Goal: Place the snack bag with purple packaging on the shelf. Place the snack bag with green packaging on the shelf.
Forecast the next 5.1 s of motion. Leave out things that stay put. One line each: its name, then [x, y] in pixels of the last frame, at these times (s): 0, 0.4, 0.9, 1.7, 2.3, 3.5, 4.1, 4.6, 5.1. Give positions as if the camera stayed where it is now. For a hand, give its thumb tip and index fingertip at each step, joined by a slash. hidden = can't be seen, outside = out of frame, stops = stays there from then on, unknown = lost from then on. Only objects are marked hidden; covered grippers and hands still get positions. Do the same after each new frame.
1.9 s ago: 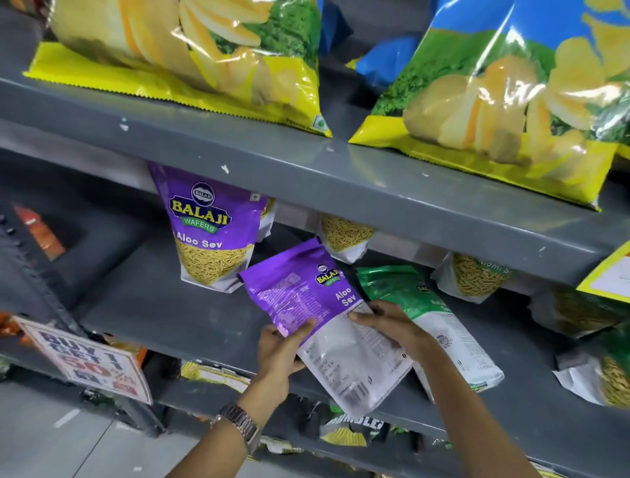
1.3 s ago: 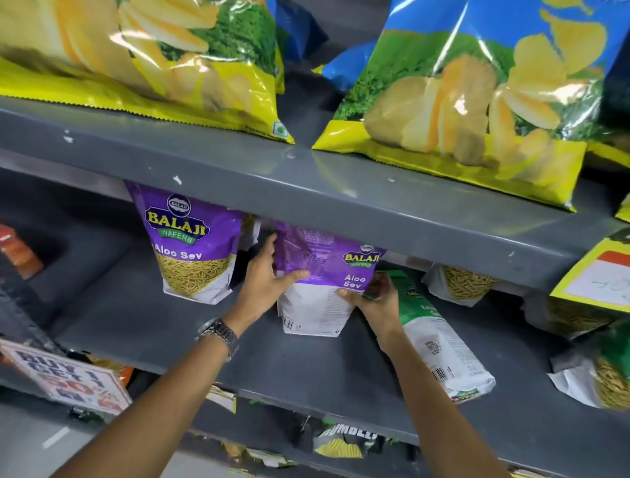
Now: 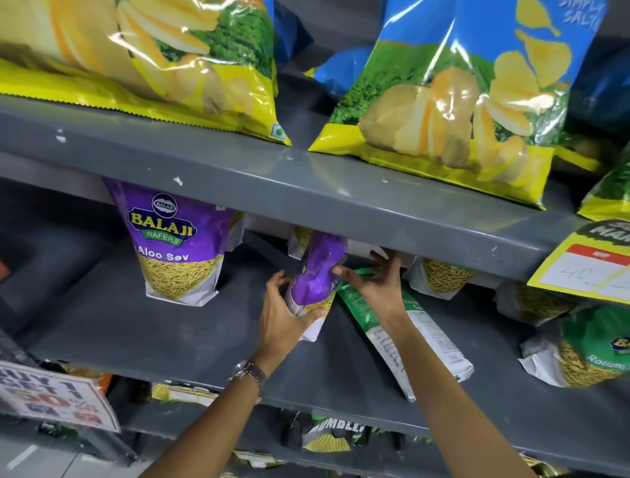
green Balaji Ratlami Sev snack bag: [408, 333] [408, 333] [408, 333] [408, 333] [422, 334] [524, 328] [534, 326] [510, 330] [498, 322]
left hand: [327, 312]/[287, 270] [294, 304]/[282, 256] [299, 294]/[280, 268] [307, 331]/[288, 316] [402, 329]/[388, 325] [536, 394]/[481, 336] [527, 356]/[467, 310] [483, 355]/[453, 311] [458, 331]/[440, 292]
right hand: [334, 271]/[370, 244] [331, 287]/[349, 263] [324, 284]/[347, 276] [384, 295]/[401, 283] [424, 328]/[420, 334] [544, 309]/[546, 289] [531, 347]/[552, 336] [519, 315]/[544, 287] [515, 315]/[531, 300]

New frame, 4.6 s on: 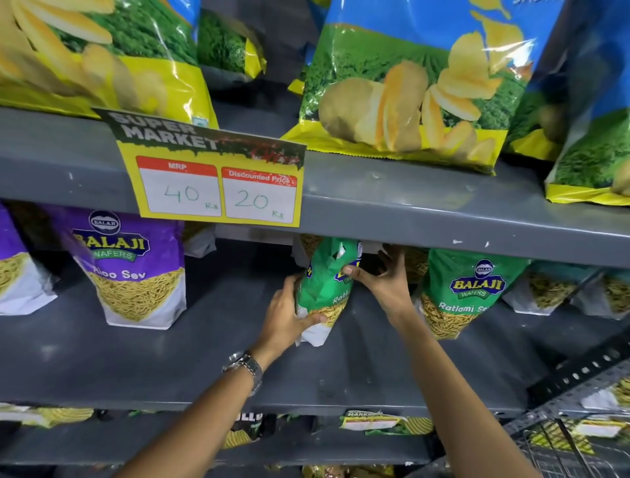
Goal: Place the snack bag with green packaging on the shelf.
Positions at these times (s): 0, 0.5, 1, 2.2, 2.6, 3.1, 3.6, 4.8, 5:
green Balaji Ratlami Sev snack bag: [327, 286] [328, 281] [331, 282] [342, 279] [342, 279] [342, 279] [342, 279] [359, 315] [360, 319]
green Balaji Ratlami Sev snack bag: [468, 291] [468, 291] [468, 291] [459, 304] [485, 329] [498, 345] stops
left hand: [329, 318]/[304, 279] [310, 298]/[296, 262] [324, 292]/[306, 265] [430, 298]/[433, 303] [436, 331]/[433, 329] [445, 346]/[446, 344] [283, 312]/[268, 298] [298, 353]/[301, 345] [300, 359]/[301, 352]
right hand: [343, 270]/[374, 239] [355, 272]/[371, 255] [348, 268]/[364, 252] [487, 306]/[477, 298] [513, 345]/[500, 336] [528, 365]/[512, 353] [375, 350]/[379, 334] [374, 355]/[367, 343] [376, 361]/[370, 350]

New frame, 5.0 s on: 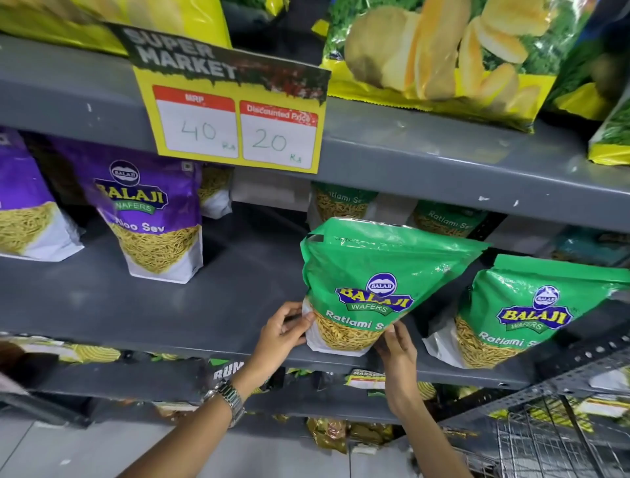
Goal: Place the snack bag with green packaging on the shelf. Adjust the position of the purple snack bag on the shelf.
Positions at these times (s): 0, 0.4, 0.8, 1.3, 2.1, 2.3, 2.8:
purple Balaji Aloo Sev snack bag: [148, 211] [148, 211] [148, 211] [156, 217] [163, 248] [142, 248] [161, 249]
green Balaji Ratlami Sev snack bag: [372, 284] [377, 300] stops
left hand: [310, 319]/[312, 312] [286, 309]/[270, 282] [102, 257]/[86, 242] [109, 237]/[121, 231] [72, 289]/[89, 274] [61, 288]/[67, 269] outside
right hand: [384, 326]/[379, 315] [396, 355]/[403, 344] [212, 280]/[222, 262] [193, 250]/[183, 247] [184, 294]/[187, 291] [177, 306]/[196, 299] [39, 245]/[61, 232]

